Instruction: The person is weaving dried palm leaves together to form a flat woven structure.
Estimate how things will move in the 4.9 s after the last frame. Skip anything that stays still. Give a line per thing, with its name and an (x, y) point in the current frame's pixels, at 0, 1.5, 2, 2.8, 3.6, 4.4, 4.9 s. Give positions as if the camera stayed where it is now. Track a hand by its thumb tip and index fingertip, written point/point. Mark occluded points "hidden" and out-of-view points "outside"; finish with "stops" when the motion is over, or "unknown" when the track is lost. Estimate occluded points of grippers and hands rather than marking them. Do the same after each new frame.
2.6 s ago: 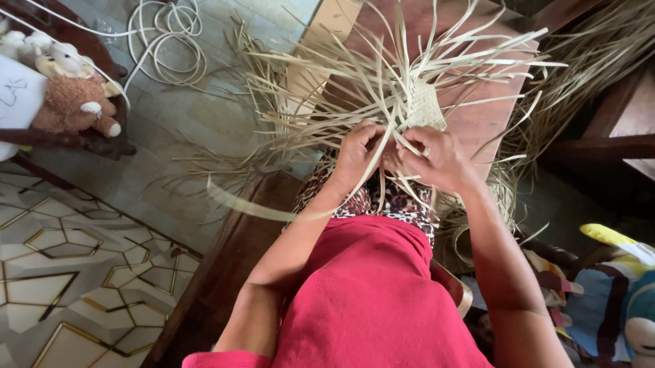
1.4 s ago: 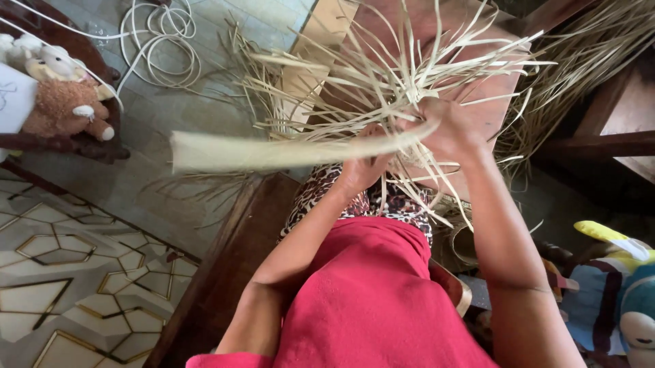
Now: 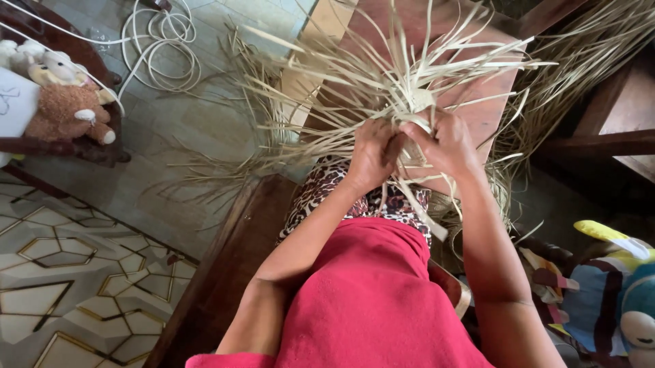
left hand: (407, 138)/(398, 145) (413, 136)/(401, 151) (412, 139)/(405, 140) (400, 142)/(402, 143) (401, 121)/(405, 113) (385, 69)/(382, 85) (379, 149)/(381, 131)
right hand: (400, 129)/(414, 137) (427, 153)/(437, 172) (407, 138)/(426, 142) (412, 129)/(430, 125) (474, 124)/(543, 92) (441, 163)/(450, 124) (434, 160)/(451, 116)

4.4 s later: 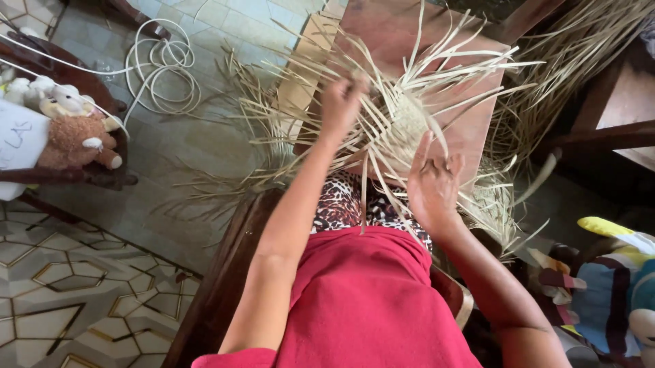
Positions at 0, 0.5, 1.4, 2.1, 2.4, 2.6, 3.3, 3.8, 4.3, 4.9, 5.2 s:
partly woven palm leaf piece: (403, 123) (400, 121) (402, 118) (403, 118) (404, 117) (407, 117) (408, 116) (411, 121) (424, 143) (418, 134) (415, 134)
left hand: (366, 80)/(366, 96) (366, 157)/(368, 139) (373, 153)/(371, 151) (396, 184)/(398, 165) (382, 157)/(375, 133) (394, 160)/(388, 155) (391, 128)/(381, 141) (385, 119)/(383, 133) (415, 159)/(396, 171) (410, 144)/(396, 166) (403, 149)/(391, 149)
right hand: (427, 167)/(431, 130) (421, 165)/(434, 121) (406, 159)/(424, 102) (378, 156)/(406, 108) (392, 159)/(402, 118) (402, 157)/(409, 116) (404, 156)/(400, 118) (473, 156)/(468, 121) (456, 158)/(458, 149) (411, 166)/(413, 160) (412, 170)/(410, 163)

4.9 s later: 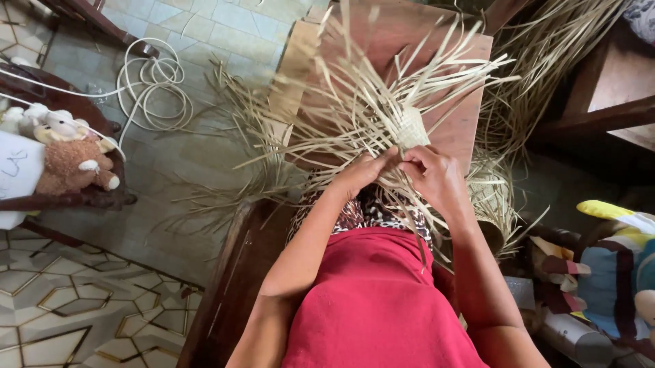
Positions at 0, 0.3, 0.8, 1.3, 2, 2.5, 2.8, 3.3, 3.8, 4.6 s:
partly woven palm leaf piece: (406, 135) (404, 135) (398, 135) (401, 137) (387, 129) (387, 132) (388, 134) (387, 140) (388, 151) (389, 151)
left hand: (399, 146)/(388, 169) (393, 151)/(382, 151) (401, 144)/(385, 158) (385, 127)/(379, 142) (360, 165)/(357, 159) (365, 166)/(369, 172) (368, 165)/(373, 171) (377, 157)/(382, 158) (374, 158)/(376, 168) (367, 155)/(377, 150)
right hand: (403, 167)/(404, 162) (404, 171)/(401, 165) (393, 146)/(388, 143) (355, 204)/(341, 196) (388, 161)/(389, 148) (390, 160)/(391, 149) (393, 156)/(390, 146) (404, 150)/(376, 130) (376, 148)/(370, 138) (368, 149)/(380, 150)

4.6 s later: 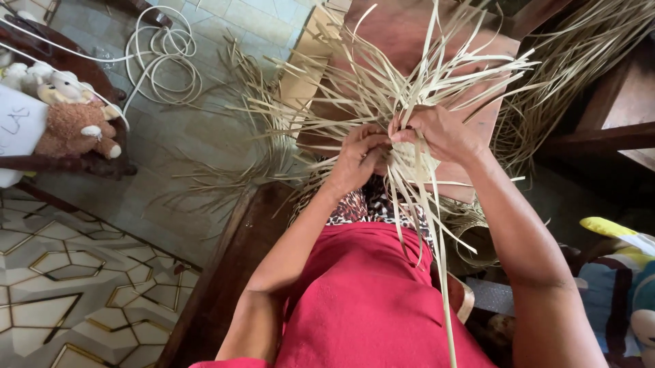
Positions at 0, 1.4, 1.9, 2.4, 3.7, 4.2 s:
left hand: (384, 147)/(395, 143) (388, 150)/(399, 156) (390, 144)/(393, 154) (392, 152)/(390, 166) (402, 157)/(401, 162) (403, 155)/(400, 167)
right hand: (386, 142)/(397, 144) (396, 146)/(399, 140) (409, 163)/(398, 155) (400, 149)/(401, 133) (422, 147)/(416, 144) (413, 159)/(412, 156)

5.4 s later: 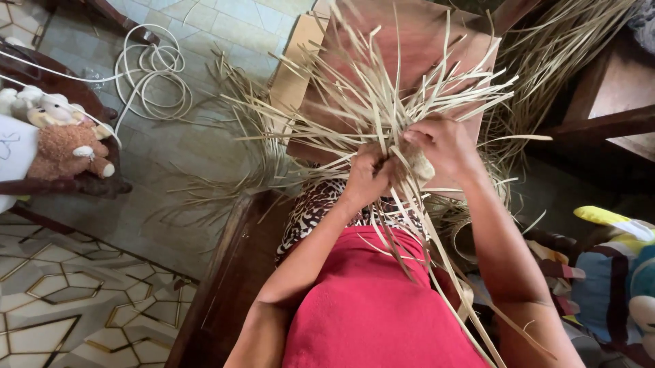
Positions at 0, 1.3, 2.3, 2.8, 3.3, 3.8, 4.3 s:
partly woven palm leaf piece: (407, 153) (404, 146) (407, 145) (420, 127) (422, 134) (409, 139) (406, 143)
left hand: (395, 162)/(391, 174) (393, 144)/(367, 159) (403, 150)/(400, 153) (435, 125)/(425, 119) (425, 123)/(405, 139) (362, 176)/(352, 185) (380, 159)/(375, 165)
right hand: (409, 136)/(407, 136) (402, 190)/(391, 193) (408, 147)/(403, 142) (425, 124)/(430, 124) (361, 183)/(366, 179) (426, 134)/(414, 125) (418, 142)/(410, 136)

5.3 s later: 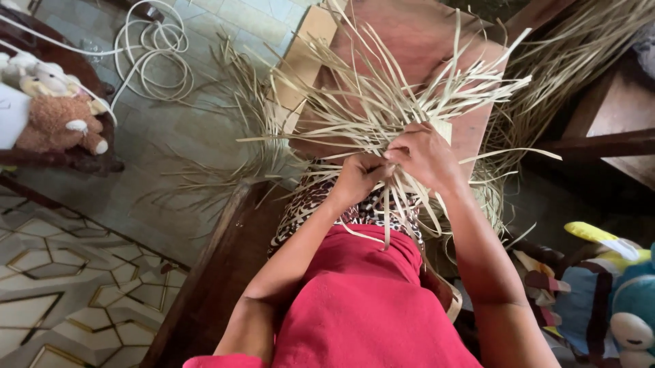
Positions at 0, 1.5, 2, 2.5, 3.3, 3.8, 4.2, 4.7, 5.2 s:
partly woven palm leaf piece: (407, 145) (410, 154) (411, 160) (411, 157) (418, 151) (415, 158) (416, 153) (414, 160) (419, 156)
right hand: (392, 155)/(393, 154) (421, 157)/(406, 148) (395, 153)/(410, 155) (413, 144)/(411, 140) (415, 155)/(403, 157) (410, 146)/(407, 152) (410, 166)/(406, 168) (403, 147)/(416, 149) (418, 162)/(413, 158)

